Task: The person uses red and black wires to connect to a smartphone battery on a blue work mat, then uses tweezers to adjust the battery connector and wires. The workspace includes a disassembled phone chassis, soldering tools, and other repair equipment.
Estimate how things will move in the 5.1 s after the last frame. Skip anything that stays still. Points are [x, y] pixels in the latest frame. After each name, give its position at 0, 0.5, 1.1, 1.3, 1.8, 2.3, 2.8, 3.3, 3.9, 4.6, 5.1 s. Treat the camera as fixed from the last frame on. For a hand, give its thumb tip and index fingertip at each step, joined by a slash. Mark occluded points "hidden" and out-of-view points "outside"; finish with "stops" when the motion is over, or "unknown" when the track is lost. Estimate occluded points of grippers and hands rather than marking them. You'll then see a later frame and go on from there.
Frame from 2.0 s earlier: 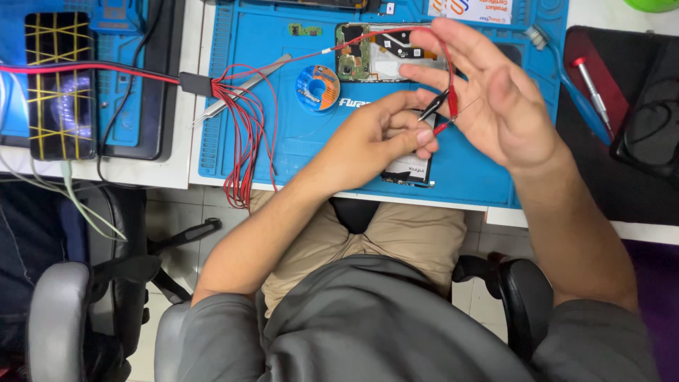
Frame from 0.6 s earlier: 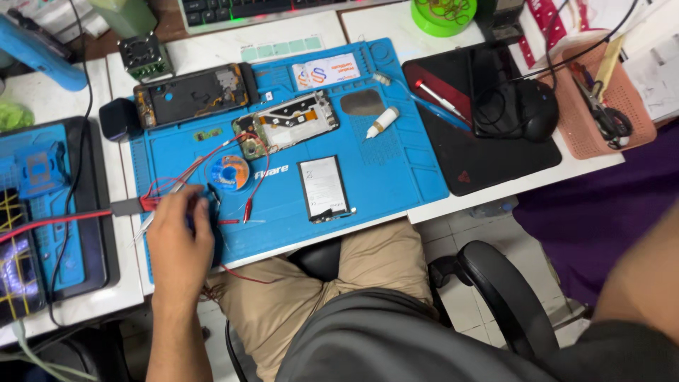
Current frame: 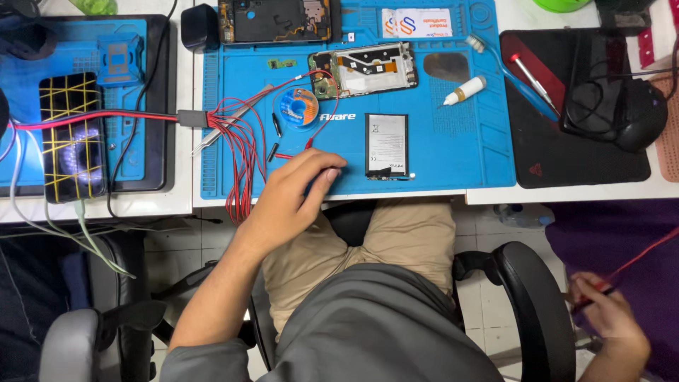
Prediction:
red multimeter probe: [592, 294] [481, 209] [415, 151] [371, 125] [378, 126] [400, 121] [437, 139] [478, 147] [453, 152] stops
black multimeter probe: [596, 298] [544, 252] [430, 154] [461, 135] [471, 158] [482, 152] [471, 132] [399, 136] [385, 143] stops
left hand: [334, 175]/[342, 165] [408, 206]/[403, 178] [390, 176]/[390, 156] [368, 155]/[360, 152] [369, 150]/[368, 152] [388, 155]/[395, 145] [419, 171]/[425, 150] [410, 144]/[408, 129] [395, 172]/[385, 161] [400, 169]/[387, 160] [401, 169]/[387, 159]
right hand: [578, 272]/[570, 273] [530, 174]/[472, 201] [406, 165]/[398, 158] [436, 139]/[420, 134] [453, 158]/[430, 147] [498, 125]/[465, 137] [443, 153]/[457, 120] [464, 147]/[456, 140] [429, 168]/[439, 154] [425, 167]/[432, 153] [422, 166]/[427, 151]

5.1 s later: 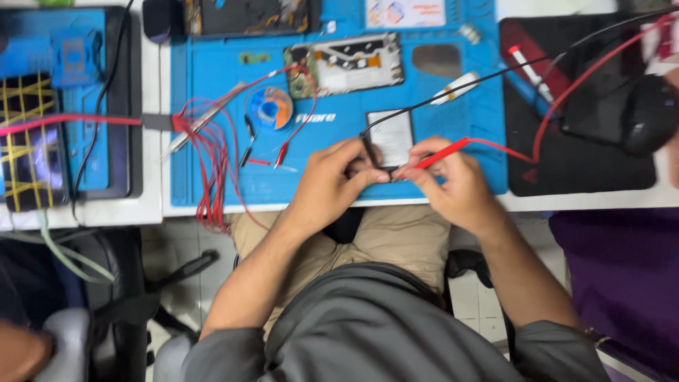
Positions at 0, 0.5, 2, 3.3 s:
black alligator clip lead: [249, 127] [249, 127] [249, 127] [233, 143]
red multimeter probe: [439, 155] [430, 158] [548, 163] hidden
black multimeter probe: [370, 152] [367, 154] [544, 166] hidden
left hand: [384, 177]/[369, 167] [385, 180]/[377, 162] [418, 202]/[420, 178] [224, 163]/[228, 165]
right hand: [408, 172]/[413, 157] [402, 179]/[407, 145] [515, 184]/[506, 186] [282, 163]/[288, 149]

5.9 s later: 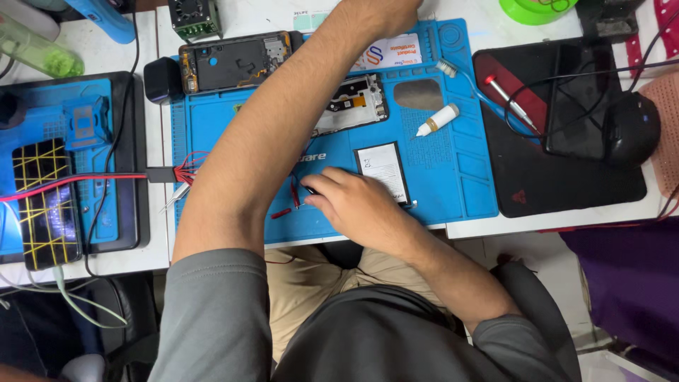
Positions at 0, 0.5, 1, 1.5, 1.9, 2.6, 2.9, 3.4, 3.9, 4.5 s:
red alligator clip lead: [295, 194] [295, 194] [295, 194] [295, 194] [298, 190] [304, 189] [316, 177] [310, 188] [302, 201] [300, 173]
black alligator clip lead: [310, 190] [309, 188] [317, 172] [245, 181] hidden hidden hidden hidden hidden hidden
small red needle probe: [281, 213] [281, 213] [281, 213] [281, 213] [293, 221] [275, 213] [253, 214] [258, 217] [373, 51] [363, 63]
right hand: [307, 203]/[306, 185] [307, 201]/[305, 182] [318, 184]/[319, 164] [285, 212]/[284, 193] [286, 205]/[283, 180] [297, 198]/[298, 175] [307, 194]/[310, 175] [294, 227]/[289, 203] [393, 57]/[392, 48] [309, 169]/[313, 159]

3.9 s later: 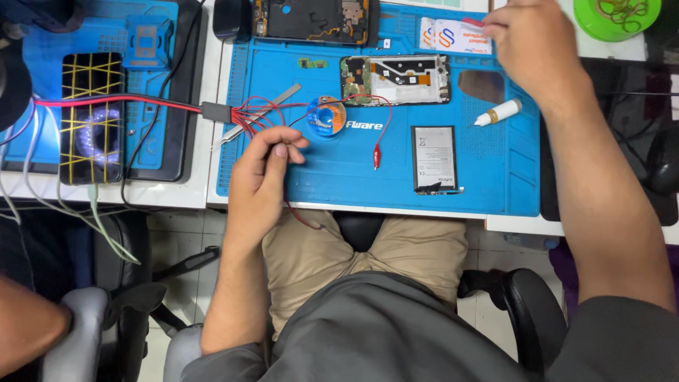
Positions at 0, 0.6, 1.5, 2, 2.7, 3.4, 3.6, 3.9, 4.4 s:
red alligator clip lead: [377, 157] [382, 128] [462, 233] [439, 291] [445, 160] [408, 105] [396, 106] [382, 109] [405, 201]
red and black power cable bundle: [216, 112] [216, 112] [208, 167] [189, 191] [205, 172] [211, 177] [218, 178] [214, 177] [206, 175]
smartphone battery: [435, 158] [435, 158] [435, 158] [435, 158] [435, 158] [392, 146] [378, 149] stops
blue solder wire spool: [326, 116] [326, 116] [326, 116] [326, 116] [326, 116] [315, 111] [312, 105] [291, 88] [288, 89]
metal tweezers: [258, 115] [258, 115] [258, 115] [258, 115] [258, 115] [258, 115] [243, 134] [247, 139] [254, 121]
left hand: [285, 144]/[299, 135] [281, 145]/[289, 127] [322, 297]/[345, 303] outside [355, 188]/[366, 174] [338, 147]/[316, 113] [325, 128]/[312, 105] [304, 118]/[303, 90] [281, 174]/[283, 167]
right hand: [491, 32]/[492, 22] [382, 129]/[386, 121] [473, 229]/[451, 223] [455, 275]/[438, 282] [454, 181]/[439, 165] [377, 160]/[411, 104] [363, 158]/[394, 107] [399, 135]/[384, 120] [416, 200]/[409, 194]

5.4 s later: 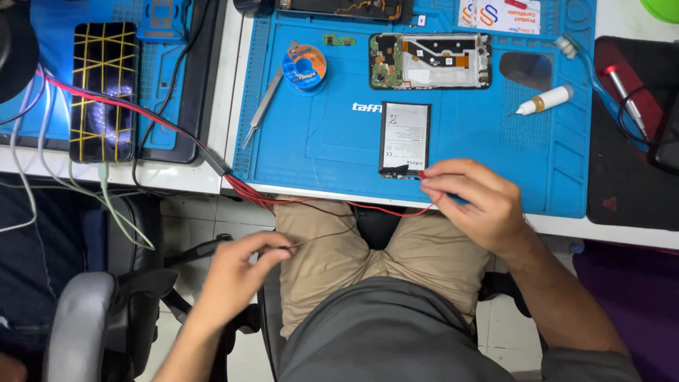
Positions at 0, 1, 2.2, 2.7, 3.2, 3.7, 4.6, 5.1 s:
red alligator clip lead: [422, 175] [420, 189] [416, 191] [412, 181] [409, 180] [408, 178] [407, 178] [422, 177]
black alligator clip lead: [286, 248] hidden [381, 185] stops
left hand: [286, 252]/[287, 242] [341, 182]/[355, 158] [373, 201]/[377, 182] [383, 201]/[383, 188] [384, 199]/[385, 183] stops
right hand: [428, 188]/[429, 180] [422, 198]/[427, 193] [418, 203]/[420, 192] [420, 199]/[420, 186] [416, 196]/[419, 185] [418, 188]/[418, 176] [417, 188]/[414, 175] [423, 190]/[428, 181]

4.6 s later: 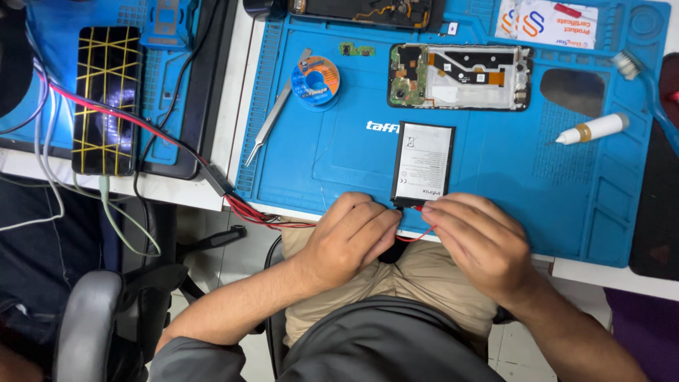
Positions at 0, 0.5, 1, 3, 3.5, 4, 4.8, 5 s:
red alligator clip lead: [421, 209] [438, 208] [435, 219] [464, 213] [465, 213] [448, 206] [441, 225] [438, 227]
black alligator clip lead: [399, 210] [397, 210] [370, 193] [344, 129] [344, 129] [344, 129] [347, 156] [356, 175]
red and black power cable bundle: [216, 179] [216, 179] [216, 178] hidden hidden [223, 172] [228, 188] [230, 193]
left hand: [395, 230]/[397, 212] [394, 231]/[396, 211] [365, 208]/[365, 192] unknown
right hand: [431, 220]/[429, 208] [438, 222]/[444, 215] [433, 234]/[435, 228] [455, 235]/[459, 224] [456, 235]/[461, 223] [444, 223]/[447, 215] [448, 234]/[448, 228] [445, 235]/[445, 228]

